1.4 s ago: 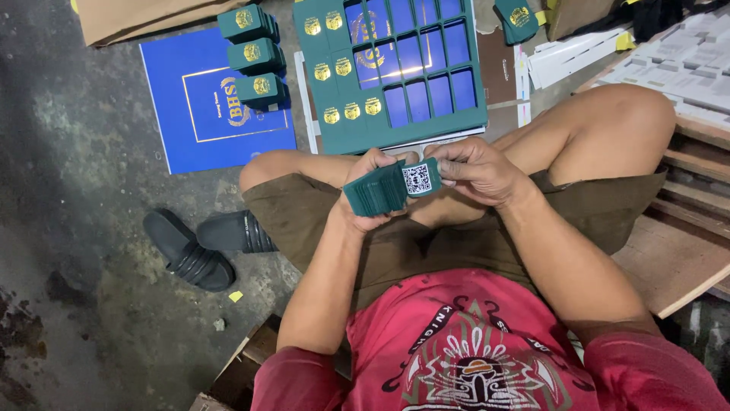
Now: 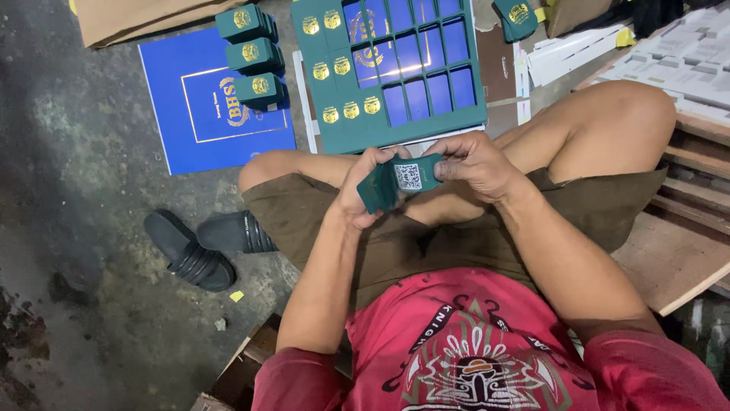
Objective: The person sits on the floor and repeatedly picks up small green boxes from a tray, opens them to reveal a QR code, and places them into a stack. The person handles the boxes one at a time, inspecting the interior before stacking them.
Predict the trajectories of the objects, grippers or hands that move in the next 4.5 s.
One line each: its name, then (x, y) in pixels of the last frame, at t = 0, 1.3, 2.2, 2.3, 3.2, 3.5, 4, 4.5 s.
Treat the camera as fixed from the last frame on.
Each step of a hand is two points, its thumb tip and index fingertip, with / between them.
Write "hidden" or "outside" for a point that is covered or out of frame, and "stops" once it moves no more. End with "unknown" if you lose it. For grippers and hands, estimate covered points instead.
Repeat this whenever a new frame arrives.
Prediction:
bundle of green cards with gold logo: (397, 182) (399, 172) (333, 137) (294, 124) (265, 124) stops
left hand: (387, 154)/(403, 162) (397, 159)/(395, 151) (312, 140)/(315, 132) (274, 127)/(275, 124) (248, 131)/(239, 134) (344, 139)/(329, 90) (346, 131)/(324, 121) (371, 138)/(349, 75)
right hand: (432, 171)/(426, 162) (416, 186)/(412, 170) (349, 165)/(327, 127) (351, 158)/(329, 115) (409, 105)/(398, 82) (379, 120)/(390, 99) (385, 115)/(390, 104) (383, 116)/(402, 101)

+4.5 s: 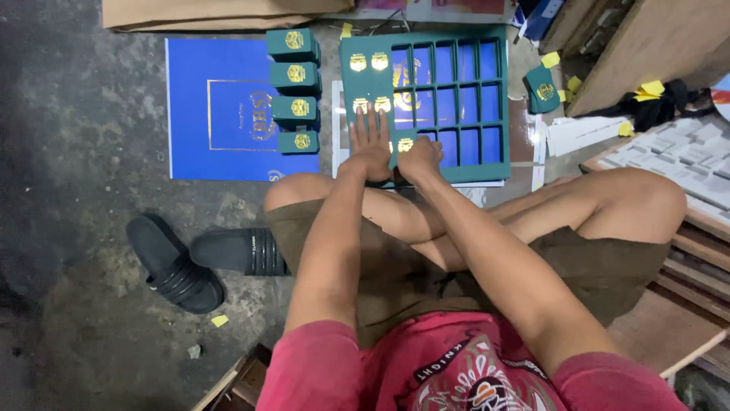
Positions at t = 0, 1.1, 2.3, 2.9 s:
left hand: (389, 171)/(379, 110) (397, 182)/(371, 117) (398, 189)/(377, 118) (398, 154)/(378, 157)
right hand: (405, 152)/(421, 141) (404, 135)/(402, 146) (404, 138)/(405, 142) (408, 128)/(405, 145)

